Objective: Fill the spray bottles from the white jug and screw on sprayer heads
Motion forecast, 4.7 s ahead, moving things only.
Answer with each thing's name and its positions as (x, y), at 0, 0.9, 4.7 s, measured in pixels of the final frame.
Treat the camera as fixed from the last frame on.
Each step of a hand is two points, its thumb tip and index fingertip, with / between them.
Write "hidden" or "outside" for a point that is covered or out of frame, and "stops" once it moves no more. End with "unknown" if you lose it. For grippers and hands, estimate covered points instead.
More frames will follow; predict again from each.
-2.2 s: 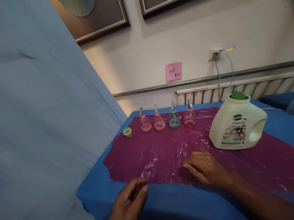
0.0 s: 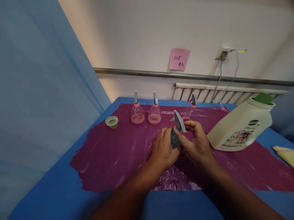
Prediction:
grey and green sprayer head: (179, 122) hidden (108, 160)
left hand: (179, 144)/(176, 132) (179, 144)/(176, 130) (177, 145)/(170, 126)

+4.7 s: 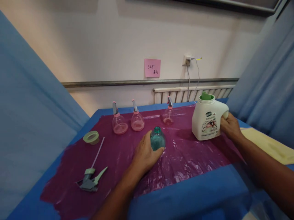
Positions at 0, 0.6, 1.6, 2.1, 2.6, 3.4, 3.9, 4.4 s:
teal spray bottle body: (158, 141) (150, 134) (148, 134) (144, 133) (145, 134) (144, 133) stops
white jug with green spout: hidden (197, 121) (194, 125) (191, 128) (191, 127) (190, 127) stops
left hand: (161, 147)/(153, 131) (155, 141)/(144, 125) (148, 142)/(144, 124) (142, 142)/(141, 124) (143, 143)/(144, 125) (141, 142)/(144, 125) (140, 142)/(145, 124) (139, 141)/(145, 124)

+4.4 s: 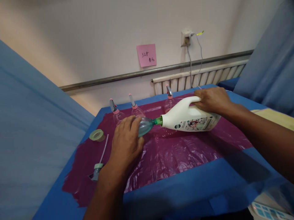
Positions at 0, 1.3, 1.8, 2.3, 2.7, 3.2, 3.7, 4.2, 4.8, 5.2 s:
teal spray bottle body: (144, 126) (145, 120) (146, 120) (146, 119) (147, 118) (147, 117) stops
left hand: (138, 136)/(142, 119) (137, 130)/(143, 113) (137, 129)/(144, 112) (137, 128)/(143, 112) (137, 127)/(145, 111) (137, 126)/(145, 110) (137, 126)/(145, 110) (137, 125)/(145, 109) stops

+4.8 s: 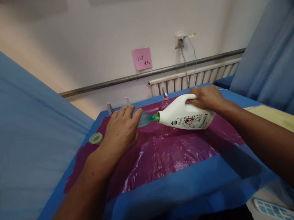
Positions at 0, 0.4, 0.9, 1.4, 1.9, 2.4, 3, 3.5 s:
teal spray bottle body: (144, 118) (144, 118) (145, 118) (147, 117) (148, 115) (149, 116) (153, 120) (150, 115)
left hand: (133, 127)/(141, 113) (132, 126)/(141, 113) (132, 125)/(141, 112) (135, 123)/(144, 112) (135, 118)/(145, 109) (137, 118)/(148, 112) (141, 116)/(151, 116) (138, 116)/(149, 109)

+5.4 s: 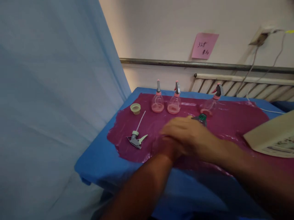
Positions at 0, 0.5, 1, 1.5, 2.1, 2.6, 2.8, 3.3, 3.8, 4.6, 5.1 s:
grey and green sprayer head: (136, 141) (135, 141) (223, 75) (236, 91) (212, 106) (209, 108) (208, 109) (204, 107) stops
right hand: (179, 140)/(170, 138) (135, 135)/(134, 138) (200, 89)/(203, 76) (216, 99)/(221, 93) (202, 114)/(202, 110) (200, 116)/(200, 110) (199, 116)/(201, 110) (196, 115)/(199, 110) (206, 111)/(207, 100) (197, 114)/(204, 104) (206, 112)/(208, 99)

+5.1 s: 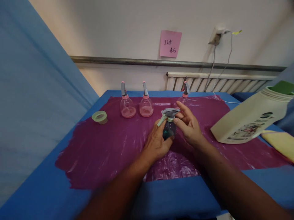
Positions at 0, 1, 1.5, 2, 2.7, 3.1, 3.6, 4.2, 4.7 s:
teal spray bottle body: (169, 130) (168, 132) (169, 131) (169, 131) (164, 113) (161, 110) (155, 108) stops
grey and green sprayer head: (170, 113) (169, 113) (170, 114) (172, 114) (173, 92) (171, 90) (166, 92) stops
pink spray bottle: (146, 106) (146, 106) (146, 106) (146, 106) (146, 106) (146, 106) (146, 106) (147, 107) (169, 126)
left hand: (172, 137)/(168, 117) (172, 137)/(168, 116) (172, 136)/(168, 114) (173, 137)/(166, 113) (172, 138)/(175, 133) (172, 139)/(175, 135) (172, 138)/(173, 141) (171, 136)/(174, 139) (161, 122)/(156, 111)
right hand: (172, 119)/(175, 103) (168, 122)/(175, 106) (169, 123)/(176, 106) (173, 120)/(177, 104) (169, 99)/(175, 94) (166, 97)/(172, 91) (156, 95)/(160, 83) (145, 99)/(147, 93) (164, 115)/(168, 104)

